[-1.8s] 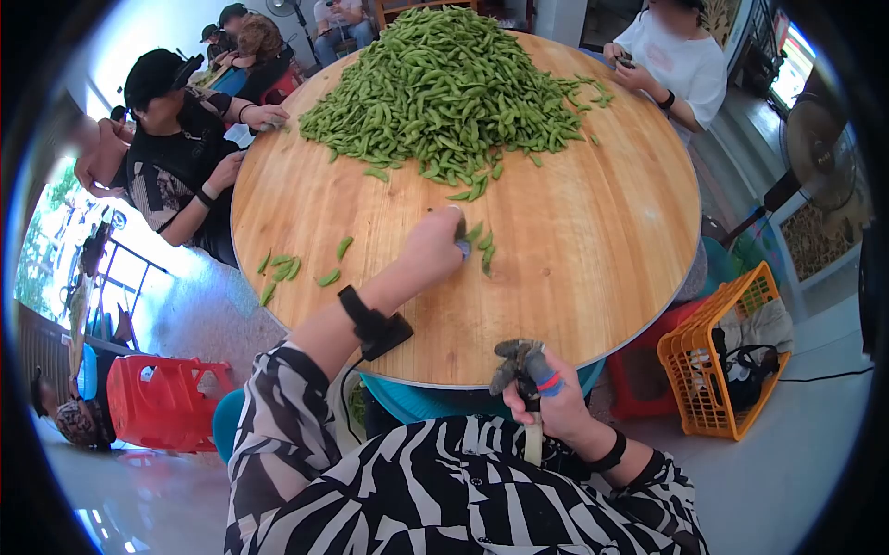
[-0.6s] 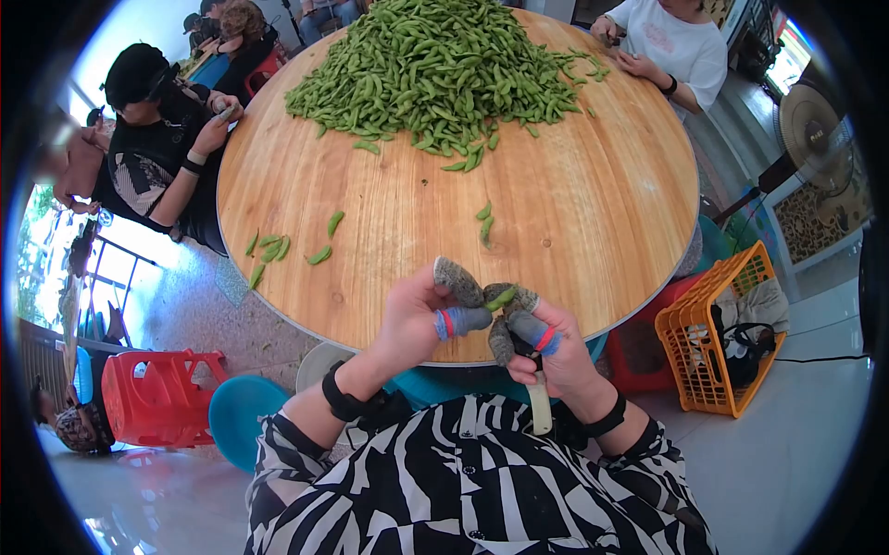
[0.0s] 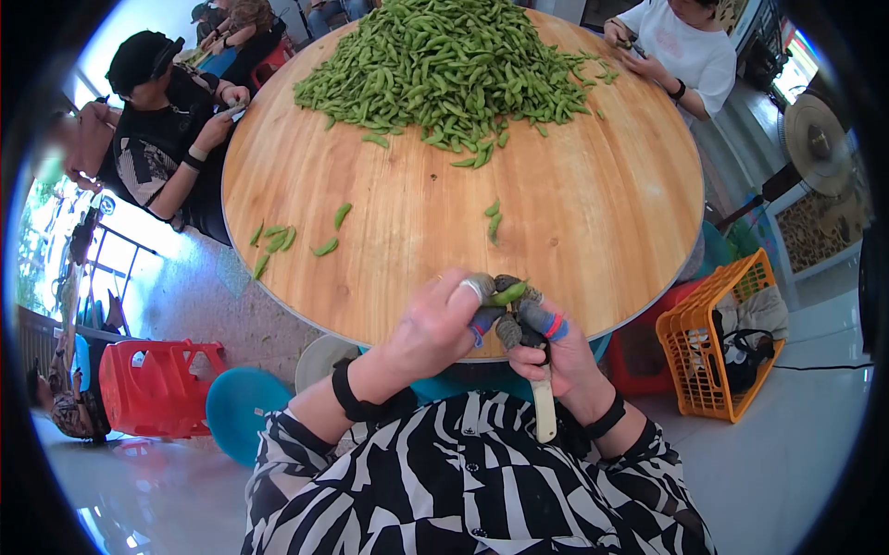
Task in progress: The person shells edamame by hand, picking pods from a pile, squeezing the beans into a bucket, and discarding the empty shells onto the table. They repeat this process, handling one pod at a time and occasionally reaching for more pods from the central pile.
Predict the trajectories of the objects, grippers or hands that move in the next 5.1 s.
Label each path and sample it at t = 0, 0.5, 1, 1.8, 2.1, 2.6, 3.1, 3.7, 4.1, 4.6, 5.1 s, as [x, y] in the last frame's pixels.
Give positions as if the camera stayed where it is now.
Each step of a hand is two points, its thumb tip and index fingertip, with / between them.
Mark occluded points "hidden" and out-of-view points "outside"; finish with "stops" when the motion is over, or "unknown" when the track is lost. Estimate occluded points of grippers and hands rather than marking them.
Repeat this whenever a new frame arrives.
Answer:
small knife with cream handle: [542, 395] [540, 396] [555, 369] [547, 397] [579, 385] [566, 391] [553, 397] [562, 394] [553, 375] stops
green edamame pod: [510, 293] [507, 286] [500, 311] [503, 353] [529, 336] [529, 357] [392, 268] [334, 247] stops
green edamame pod: [492, 208] [492, 208] [492, 208] [492, 208] [492, 208] [492, 208] [492, 208] [495, 211] [531, 289] [518, 288] [526, 311]
left hand: [488, 307]/[492, 284] [489, 295]/[483, 299] [493, 317]/[487, 326] [515, 316]/[515, 297] [515, 341]/[520, 320] [508, 380]/[534, 357] [379, 274]/[390, 260] [484, 220]/[493, 209] [524, 294]/[526, 291] [507, 296]/[515, 285] [515, 299]/[515, 304]
right hand: [535, 303]/[510, 299] [532, 301]/[505, 303] [521, 311]/[519, 304] [537, 320]/[519, 327] [548, 328]/[547, 326] [545, 353]/[553, 344] [561, 310]/[530, 309] [565, 316]/[536, 308] [555, 298]/[535, 266] [539, 317]/[521, 279] [530, 334]/[528, 295]

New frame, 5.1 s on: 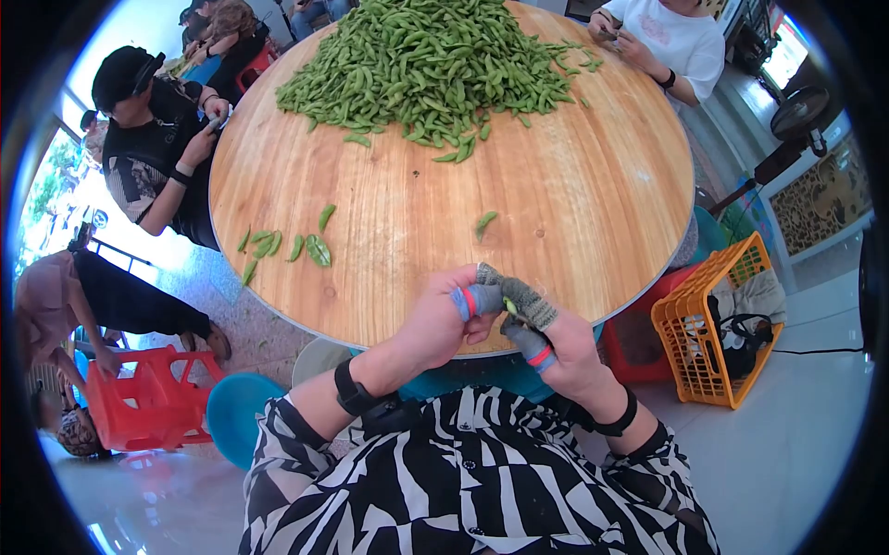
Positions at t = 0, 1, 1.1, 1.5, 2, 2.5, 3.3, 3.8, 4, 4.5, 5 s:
small knife with cream handle: [544, 372] [553, 365] [551, 363] [540, 370] [543, 373] [549, 381] [530, 385] [526, 384] [526, 383] [528, 383] [534, 371]
green edamame pod: [510, 305] [351, 261] stops
green edamame pod: [485, 222] [493, 219] [503, 232] [511, 282] [510, 286] [514, 300] [497, 285] [498, 284] [501, 283] [500, 291] [503, 303]
left hand: [499, 293]/[499, 298] [486, 230]/[479, 224] [492, 242]/[487, 242] [495, 284]/[502, 284] [494, 291]/[502, 286] [494, 290]/[498, 294] [483, 296]/[485, 292] [486, 297]/[491, 289] [487, 295]/[493, 282] [487, 295]/[491, 283] [482, 302]/[480, 315]
right hand: [516, 329]/[511, 289] [557, 293]/[535, 272] [557, 289]/[535, 265] [535, 302]/[510, 274] [533, 310]/[509, 285] [538, 316]/[516, 286] [525, 309]/[500, 281] [512, 315]/[495, 281] [515, 313]/[498, 277] [511, 315]/[494, 283] [503, 316]/[502, 302]

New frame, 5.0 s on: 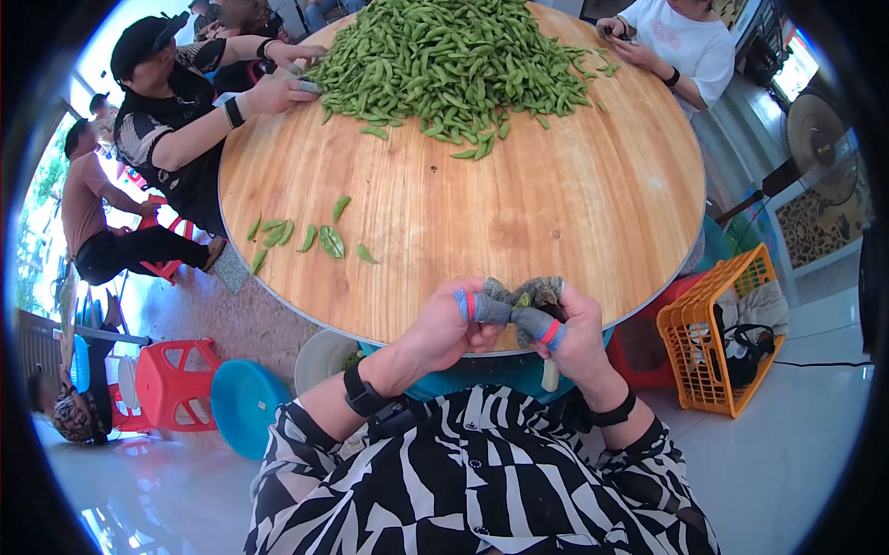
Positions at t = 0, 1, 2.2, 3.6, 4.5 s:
small knife with cream handle: [550, 370] hidden [546, 386] [571, 343] [569, 345]
green edamame pod: [522, 301] [504, 337] hidden hidden hidden
bunch of edamame pods: hidden hidden hidden [437, 93] [461, 166]
left hand: [500, 299]/[498, 312] [492, 328]/[491, 336] [493, 327]/[495, 314] [388, 76]/[364, 62] [403, 114]/[379, 100]
right hand: [521, 315]/[521, 300] [521, 341]/[516, 324] [512, 326]/[509, 318] [580, 271]/[564, 258] [576, 275]/[560, 258]

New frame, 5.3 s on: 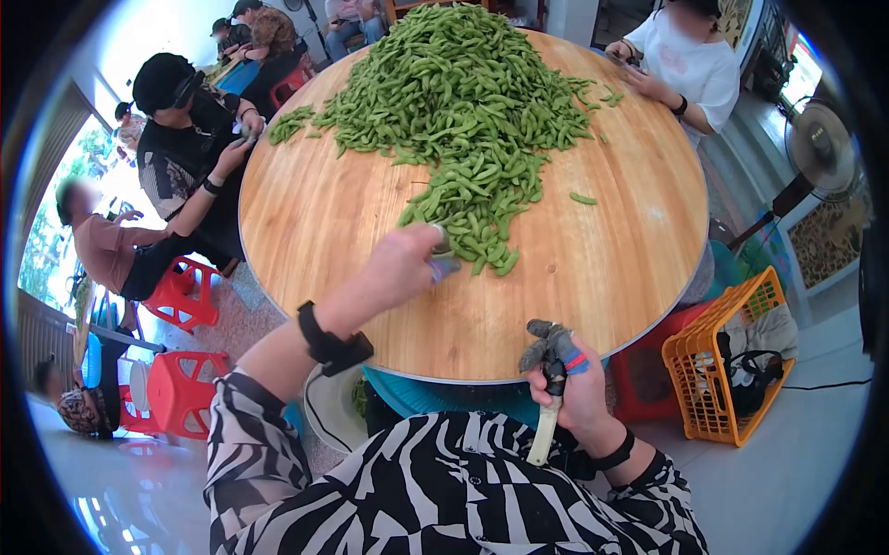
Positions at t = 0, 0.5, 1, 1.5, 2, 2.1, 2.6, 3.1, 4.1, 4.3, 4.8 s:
small knife with cream handle: [547, 420] [529, 408] [516, 411] [521, 411] [531, 421] [532, 419] [525, 421] [530, 404] hidden hidden hidden
green edamame pod: [444, 250] [444, 279] [482, 322] [488, 328] [492, 340] [494, 328] [494, 327] [491, 341] hidden hidden hidden
left hand: [450, 270]/[440, 248] [435, 281]/[437, 269] [475, 328]/[474, 325] [481, 342]/[483, 327] [473, 344]/[476, 341] [486, 341]/[481, 328] [480, 336]/[480, 340] [474, 338]/[476, 355] [488, 403]/[488, 405] [487, 420]/[495, 413] [480, 417]/[498, 404]
right hand: [566, 334]/[536, 328] [528, 327]/[498, 319] [505, 344]/[484, 317] [506, 345]/[483, 320] [518, 342]/[486, 338] [519, 334]/[493, 339] [518, 334]/[489, 332] [483, 358]/[487, 332] [507, 402]/[506, 386] [496, 419]/[502, 396] [507, 413]/[519, 397]

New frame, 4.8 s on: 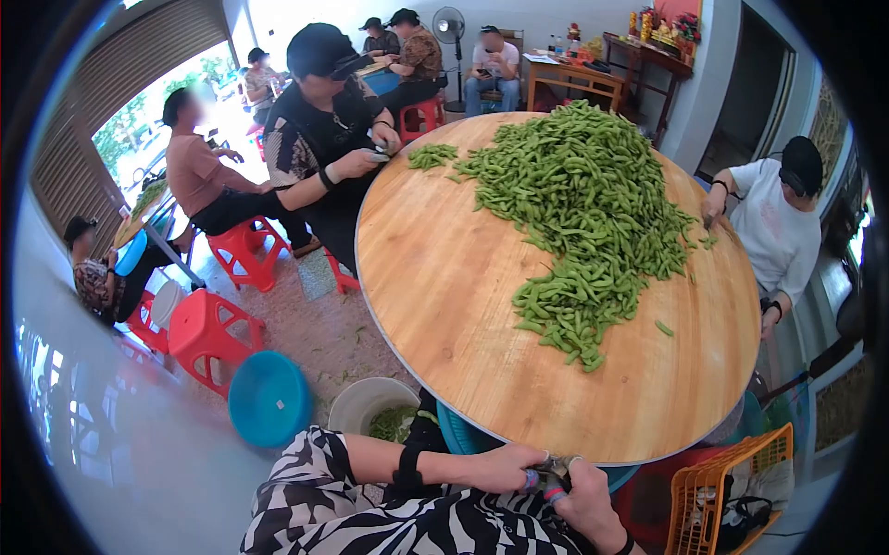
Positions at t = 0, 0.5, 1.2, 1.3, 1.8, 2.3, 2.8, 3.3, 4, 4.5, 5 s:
small knife with cream handle: hidden hidden hidden hidden [565, 505] [563, 504] [560, 504] [570, 495] [582, 477] [575, 479] [579, 485]
green edamame pod: hidden hidden hidden hidden [574, 439] [552, 420] [547, 422] hidden hidden hidden hidden
green edamame pod: hidden hidden hidden hidden hidden hidden hidden hidden [570, 385] [578, 407] [574, 415]
left hand: [526, 482]/[543, 476] [519, 487]/[553, 481] [524, 479]/[543, 476] [523, 467]/[538, 464] [551, 448]/[561, 443] [537, 436]/[548, 426] [543, 443]/[547, 443] [469, 379]/[470, 366] [563, 385]/[564, 384] [571, 405]/[573, 403] [565, 401]/[569, 406]
right hand: [551, 485]/[567, 474] [544, 489]/[561, 478] [554, 477]/[557, 464] [558, 476]/[562, 464] [561, 453]/[566, 447] [561, 460]/[569, 454] [554, 454]/[558, 447] [600, 434]/[582, 426] [601, 421]/[591, 393] [585, 429]/[578, 401] [592, 431]/[580, 408]

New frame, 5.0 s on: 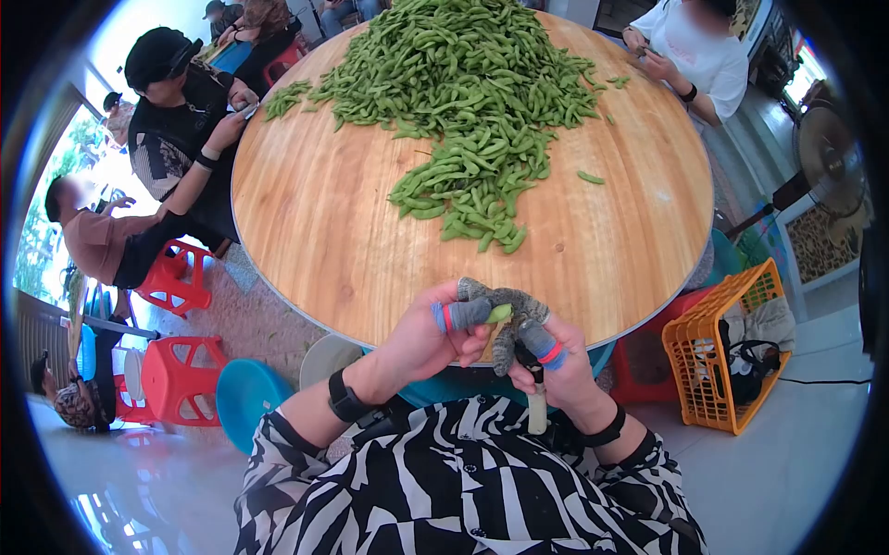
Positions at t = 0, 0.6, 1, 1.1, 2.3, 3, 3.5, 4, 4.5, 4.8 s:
small knife with cream handle: [536, 398] [537, 411] [548, 382] [543, 386] [533, 411] [531, 390] [531, 392] [538, 404] [540, 388] hidden
green edamame pod: [499, 315] [496, 321] [503, 335] [499, 338] hidden hidden hidden hidden hidden hidden
green edamame pod: hidden hidden hidden hidden [416, 176] [498, 298] [493, 306] [495, 320] [504, 331] hidden
left hand: [479, 302]/[489, 305] [489, 339]/[494, 320] [487, 334]/[483, 350] [482, 325]/[478, 345] [405, 206]/[409, 195] [495, 316]/[498, 291] [486, 324]/[485, 301] [482, 326]/[488, 308] [488, 337]/[487, 347] [488, 328]/[497, 341]
right hand: [528, 328]/[504, 303] [524, 328]/[495, 326] [498, 346]/[501, 321] [488, 353]/[495, 326] [537, 326]/[499, 329] [526, 318]/[501, 291] [519, 320]/[495, 296] [525, 317]/[496, 323] [516, 328]/[499, 315] [500, 352]/[499, 329]

